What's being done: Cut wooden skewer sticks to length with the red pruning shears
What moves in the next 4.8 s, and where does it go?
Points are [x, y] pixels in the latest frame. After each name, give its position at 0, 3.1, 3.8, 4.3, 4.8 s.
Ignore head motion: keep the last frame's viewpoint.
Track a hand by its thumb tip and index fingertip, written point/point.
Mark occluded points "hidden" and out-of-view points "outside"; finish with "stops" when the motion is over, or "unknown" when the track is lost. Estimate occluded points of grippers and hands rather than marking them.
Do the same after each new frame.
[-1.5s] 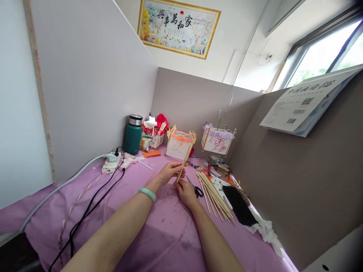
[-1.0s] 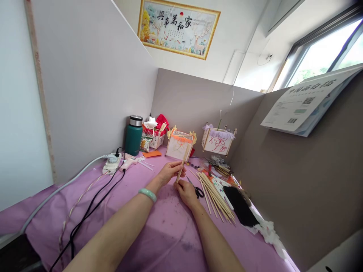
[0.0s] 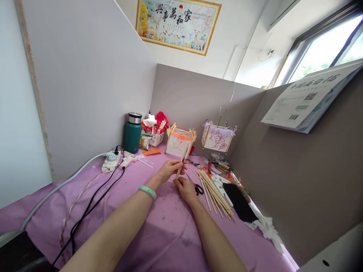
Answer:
right hand: [175, 180]/[175, 185] [186, 246]/[183, 257] [175, 180]/[174, 183] stops

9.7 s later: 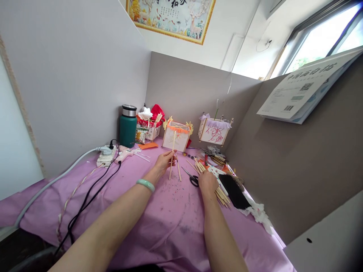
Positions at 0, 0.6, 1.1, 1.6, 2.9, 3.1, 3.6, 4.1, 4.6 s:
short wooden skewer: [172, 156] [175, 163] [175, 162] [176, 160] stops
long wooden skewer: [201, 171] [189, 160] [179, 161] [179, 158] [189, 159] [188, 156] [183, 154] stops
left hand: [176, 152]/[177, 152] [180, 156]/[183, 155] [180, 156]/[182, 156] [180, 156]/[182, 156] [181, 158]/[184, 159] [182, 158]/[183, 161] [182, 158]/[184, 162] [181, 157]/[184, 160] [181, 157]/[184, 158]
right hand: [203, 172]/[202, 173] [186, 164]/[186, 163] [175, 170]/[174, 173] [176, 171]/[176, 167] [180, 168]/[178, 174] [177, 169]/[176, 176] [175, 171]/[174, 176] [174, 172]/[174, 179] [176, 169]/[174, 178]

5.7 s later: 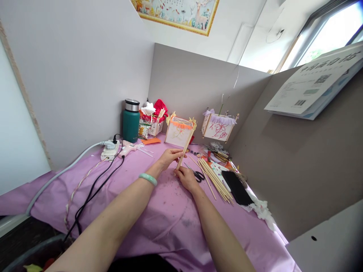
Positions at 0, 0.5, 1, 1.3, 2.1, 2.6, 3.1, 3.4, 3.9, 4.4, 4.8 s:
short wooden skewer: [181, 157] [181, 158] [181, 157] [181, 155] [181, 156] [181, 157] [178, 156] [179, 152] [180, 144] [171, 154] [179, 152]
long wooden skewer: [184, 153] [184, 153] [183, 152] [183, 151] [183, 152] [183, 153] [181, 152] [182, 147] [183, 139] [173, 150] [181, 149]
red pruning shears: [209, 154] [209, 154] [209, 154] [209, 154] [209, 154] [209, 154] [210, 152] [205, 154] [214, 147] [198, 143] [197, 150]
left hand: [185, 154]/[187, 154] [185, 154]/[187, 154] [186, 152]/[187, 152] [190, 136]/[193, 135] [193, 126]/[193, 134] [190, 142]/[191, 147] [188, 142]/[186, 148] [185, 142]/[183, 150] [186, 147]/[184, 149] [184, 145]/[184, 149] [190, 150]/[189, 153]
right hand: [176, 170]/[175, 175] [177, 167]/[175, 170] [176, 169]/[176, 173] [176, 169]/[178, 176] [175, 169]/[178, 175] [176, 169]/[177, 175] [206, 153]/[208, 156] [208, 155]/[211, 157] [222, 153]/[219, 157] [203, 155]/[198, 150] [188, 158]/[187, 147]

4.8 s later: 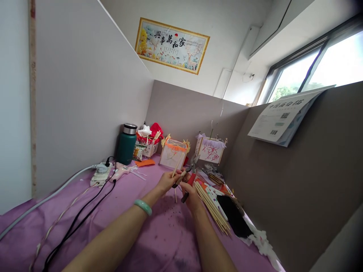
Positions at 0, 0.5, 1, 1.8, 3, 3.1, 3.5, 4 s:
short wooden skewer: [173, 175] [170, 178] [172, 178] [175, 181] [174, 181] [173, 181] [174, 179] [163, 155]
long wooden skewer: [175, 173] [171, 174] [173, 174] [177, 177] [176, 177] [175, 177] [176, 175] [165, 152]
red pruning shears: [190, 175] [199, 183] [197, 182] [197, 184] [193, 185] [193, 184] [193, 185] [193, 181]
left hand: [184, 174]/[184, 177] [176, 167]/[178, 172] [178, 160]/[182, 159] [185, 160]/[188, 164] [183, 162]/[184, 167] [182, 162]/[183, 167] [181, 168]/[181, 171] [167, 150]/[165, 152]
right hand: [182, 182]/[181, 170] [196, 189]/[193, 178] [192, 191]/[189, 179] [189, 193]/[187, 180] [186, 194]/[184, 183] [186, 194]/[184, 183] [186, 194]/[184, 184] [188, 191]/[185, 180]

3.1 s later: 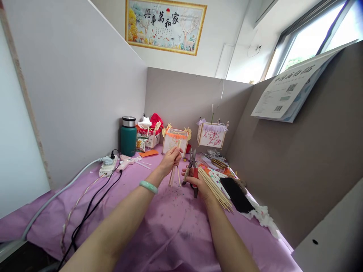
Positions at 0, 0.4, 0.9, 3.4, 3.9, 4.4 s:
short wooden skewer: [174, 166] [174, 165] [163, 144] [157, 138] stops
long wooden skewer: [175, 162] [176, 161] [165, 140] [157, 135] stops
red pruning shears: [192, 168] [192, 168] [193, 166] [186, 172] [185, 173] [182, 176]
left hand: [180, 148]/[182, 153] [181, 154]/[181, 157] [167, 139]/[166, 141] [164, 141]/[163, 142] unknown
right hand: [187, 178]/[185, 168] [187, 177]/[185, 169] [189, 175]/[187, 166] [184, 184]/[183, 169] [184, 188]/[182, 169] [182, 190]/[180, 171]

